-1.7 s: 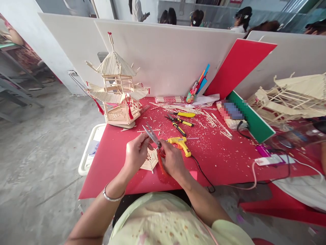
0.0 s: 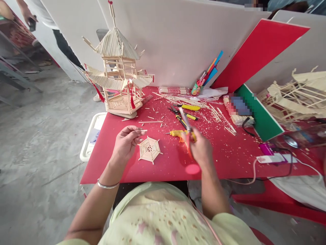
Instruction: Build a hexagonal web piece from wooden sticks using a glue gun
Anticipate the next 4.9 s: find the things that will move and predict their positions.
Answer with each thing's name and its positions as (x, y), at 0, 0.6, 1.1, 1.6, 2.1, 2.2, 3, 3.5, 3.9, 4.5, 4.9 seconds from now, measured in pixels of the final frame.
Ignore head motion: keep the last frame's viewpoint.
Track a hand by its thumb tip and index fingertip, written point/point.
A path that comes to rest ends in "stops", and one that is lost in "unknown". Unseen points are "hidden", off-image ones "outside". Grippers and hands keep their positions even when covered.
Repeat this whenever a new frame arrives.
scissors with red and yellow handles: (188, 131) (212, 143) stops
yellow hot glue gun: (180, 135) (180, 135) (180, 135) (180, 135) (183, 131) (179, 129) (163, 129) (163, 130) (162, 130) (175, 119) (176, 131)
short wooden stick piece: (143, 131) (144, 136) (146, 140) (144, 138) (143, 139) (143, 139) (145, 138) (144, 138) (145, 138) (143, 140) (142, 140)
left hand: (141, 131)/(137, 130) (141, 135)/(139, 135) (146, 142)/(146, 143) (141, 140)/(140, 143) stops
right hand: (184, 136)/(188, 131) (189, 138)/(189, 132) (149, 139)/(146, 139) (190, 147)/(191, 139) (183, 141)/(185, 136) (176, 137)/(179, 134) (163, 137)/(165, 134) (163, 137)/(164, 133) (163, 137)/(164, 133) (174, 125)/(174, 127) (176, 135)/(180, 140)

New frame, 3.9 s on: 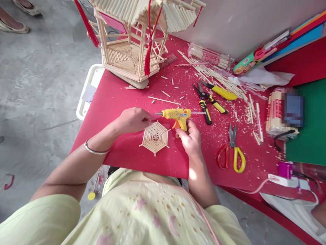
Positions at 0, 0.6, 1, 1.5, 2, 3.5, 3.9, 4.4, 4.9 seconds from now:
yellow hot glue gun: (178, 116) (212, 115) (198, 127) (203, 134) (211, 155) stops
yellow utility knife: (222, 92) (222, 92) (222, 92) (222, 92) (222, 92) (221, 99) (193, 127) (189, 125) (197, 119)
short wooden stick piece: (152, 122) (150, 124) (149, 124) (154, 119) (182, 149) (176, 113) (175, 128) (179, 130) (172, 123)
left hand: (149, 123)/(147, 126) (147, 123)/(146, 126) (147, 124)/(145, 127) (157, 123)/(151, 123) (181, 152)/(178, 149) (183, 116)/(176, 120) (183, 131)/(177, 131) (186, 135)/(176, 137) (181, 127)/(175, 127)
right hand: (177, 128)/(179, 122) (208, 126)/(202, 124) (198, 133)/(198, 139) (205, 140)/(208, 134) (188, 152)/(180, 150) (222, 101)/(223, 97) (197, 139)/(199, 127) (190, 135)/(194, 125) (206, 129)/(206, 122)

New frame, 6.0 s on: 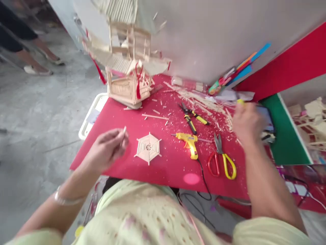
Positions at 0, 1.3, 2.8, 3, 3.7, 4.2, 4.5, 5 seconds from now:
short wooden stick piece: (124, 131) (145, 130) (144, 133) stops
left hand: (135, 133)/(134, 139) (143, 131)/(142, 133) (144, 134)/(140, 136) (145, 134)/(141, 136) (142, 134)/(141, 136) stops

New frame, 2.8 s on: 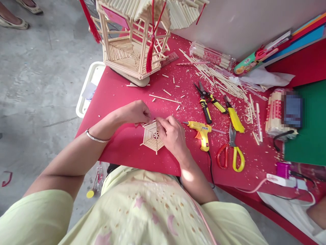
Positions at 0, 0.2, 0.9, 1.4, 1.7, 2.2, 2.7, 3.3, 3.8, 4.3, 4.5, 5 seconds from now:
scissors with red and yellow handles: (232, 147) (232, 147) (232, 147) (232, 147) (232, 147) (232, 147) (232, 147) (232, 147) (232, 147) (237, 147) (232, 146) (233, 159)
short wooden stick piece: (151, 122) (150, 122) (151, 122) (150, 122) (150, 123) (150, 123) (150, 123) (150, 123) (149, 122) (159, 117) (164, 117) (176, 122)
left hand: (151, 123)/(145, 125) (151, 123)/(146, 125) (148, 122)/(147, 125) (148, 122)/(146, 125) (148, 123)/(146, 125) (146, 123)/(145, 126) (147, 123)/(145, 126) (147, 123)/(144, 126) (146, 124)/(139, 124) (160, 121)/(157, 119) (166, 119)/(163, 119) (176, 120)/(172, 121)
right hand: (160, 124)/(156, 118) (159, 124)/(156, 118) (159, 124)/(156, 118) (159, 123)/(157, 117) (159, 124)/(156, 118) (159, 124)/(156, 119) (159, 124)/(156, 119) (158, 124)/(156, 119) (158, 124)/(156, 119) (234, 152)/(238, 146) (233, 159)/(243, 155) (231, 167)/(239, 163)

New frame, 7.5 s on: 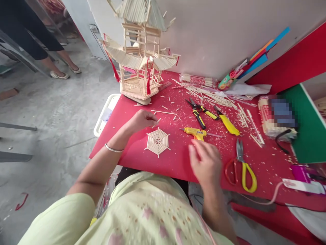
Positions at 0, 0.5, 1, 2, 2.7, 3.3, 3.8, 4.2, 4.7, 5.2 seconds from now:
short wooden stick piece: (156, 123) (155, 128) (154, 129) (154, 129) (154, 130) (154, 129) (154, 129) (152, 130) stops
left hand: (158, 125)/(158, 125) (152, 129)/(152, 131) (151, 131)/(152, 133) stops
right hand: (194, 150)/(194, 142) (164, 150)/(160, 145) stops

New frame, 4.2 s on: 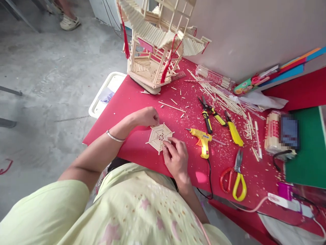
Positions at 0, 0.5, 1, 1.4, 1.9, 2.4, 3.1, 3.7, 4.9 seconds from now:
short wooden stick piece: (157, 125) (156, 125) (156, 125) (156, 125) (156, 125) (168, 121) (161, 126) stops
left hand: (156, 125)/(155, 127) (155, 125)/(155, 127) (154, 125)/(156, 127) (154, 126)/(154, 127) (154, 125)/(153, 127) (168, 121)/(166, 123) (159, 128)/(160, 128) (157, 125)/(154, 127) (156, 125)/(154, 127)
right hand: (165, 147)/(163, 142) (164, 147)/(162, 142) (164, 147)/(162, 142) (164, 147)/(162, 142) (164, 147)/(162, 142) (162, 125)/(168, 121) (169, 127)/(161, 128) (166, 140)/(162, 137) (167, 140)/(163, 136)

